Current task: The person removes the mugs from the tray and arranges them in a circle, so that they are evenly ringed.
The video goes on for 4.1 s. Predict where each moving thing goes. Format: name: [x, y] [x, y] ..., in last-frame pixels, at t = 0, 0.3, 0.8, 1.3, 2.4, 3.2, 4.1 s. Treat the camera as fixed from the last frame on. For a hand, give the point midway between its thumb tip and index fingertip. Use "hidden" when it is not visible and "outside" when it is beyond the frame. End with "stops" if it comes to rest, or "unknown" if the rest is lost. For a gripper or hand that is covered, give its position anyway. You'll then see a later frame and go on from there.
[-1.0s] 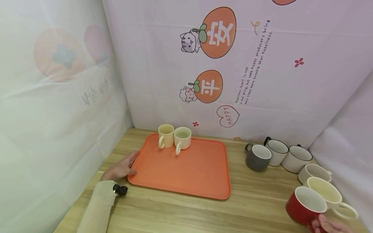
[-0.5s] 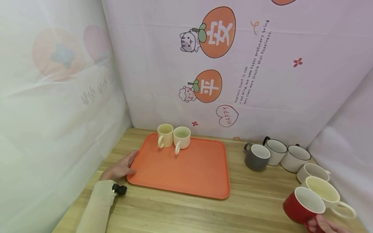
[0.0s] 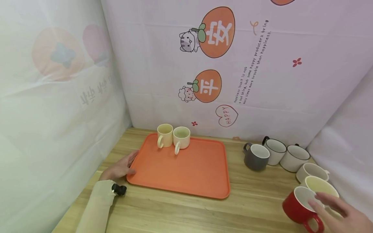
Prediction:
cream mug with ring handle: [181, 138] [181, 138] [181, 138] [181, 138] [187, 150] [236, 167] [272, 191]
right hand: [317, 197] [269, 173] [201, 154] [181, 147] [194, 157] [233, 184] [264, 204]

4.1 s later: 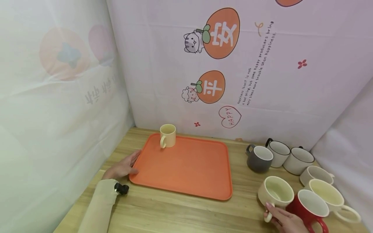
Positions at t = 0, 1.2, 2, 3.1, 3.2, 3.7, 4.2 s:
small pale yellow mug: [168, 136] [168, 136] [168, 136] [168, 136] [168, 134] [163, 156] [189, 160]
right hand: [267, 206] [273, 210] [227, 165] [164, 143] [165, 143] [169, 163] [190, 167]

